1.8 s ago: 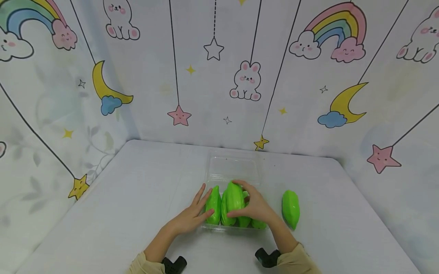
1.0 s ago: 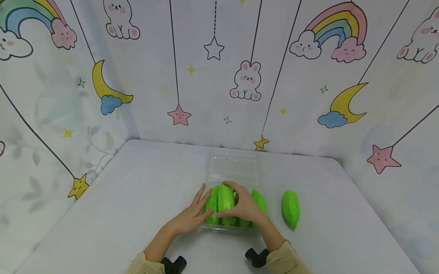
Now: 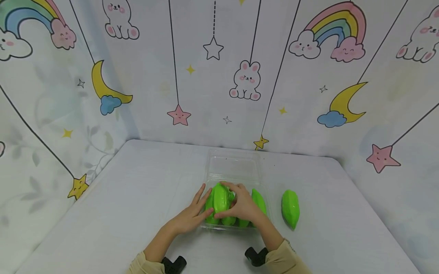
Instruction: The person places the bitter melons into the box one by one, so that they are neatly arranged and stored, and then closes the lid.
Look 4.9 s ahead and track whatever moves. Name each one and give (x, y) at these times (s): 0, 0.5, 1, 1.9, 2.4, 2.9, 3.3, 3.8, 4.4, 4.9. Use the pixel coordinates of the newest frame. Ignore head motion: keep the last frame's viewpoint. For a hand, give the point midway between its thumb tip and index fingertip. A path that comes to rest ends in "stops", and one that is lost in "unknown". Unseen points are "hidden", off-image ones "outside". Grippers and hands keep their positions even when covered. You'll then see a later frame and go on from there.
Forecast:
right hand: (218, 199) (226, 195) (237, 191) (265, 189) (280, 189) (286, 192) (290, 195) (289, 199) (289, 205) (289, 204)

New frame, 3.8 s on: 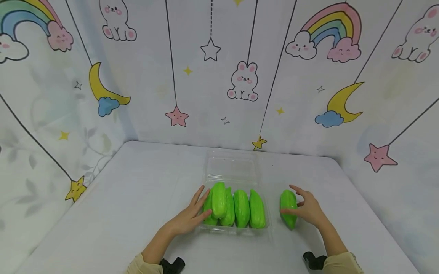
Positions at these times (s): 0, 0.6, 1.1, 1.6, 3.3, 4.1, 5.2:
green bitter melon: (288, 209) (288, 208) (289, 207) (290, 203) (271, 196) (256, 197) (251, 200)
right hand: (288, 199) (287, 205) (287, 204) (287, 199) (269, 193) (252, 194) (246, 198)

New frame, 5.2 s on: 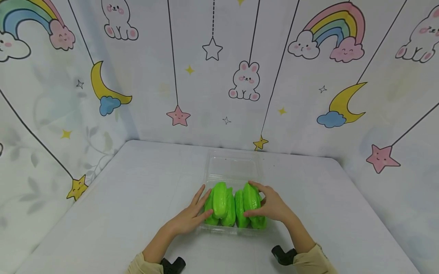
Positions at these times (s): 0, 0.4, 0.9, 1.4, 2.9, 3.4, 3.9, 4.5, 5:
clear plastic box lid: (234, 167) (234, 167) (234, 167) (234, 167) (235, 165) (236, 153) (238, 164) (238, 191) (237, 202)
left hand: (212, 200) (212, 200) (211, 197) (206, 186) (207, 169) (207, 169) (205, 175) (202, 185) (200, 207)
right hand: (247, 199) (249, 198) (255, 193) (265, 183) (266, 173) (269, 171) (272, 180) (276, 190) (277, 207)

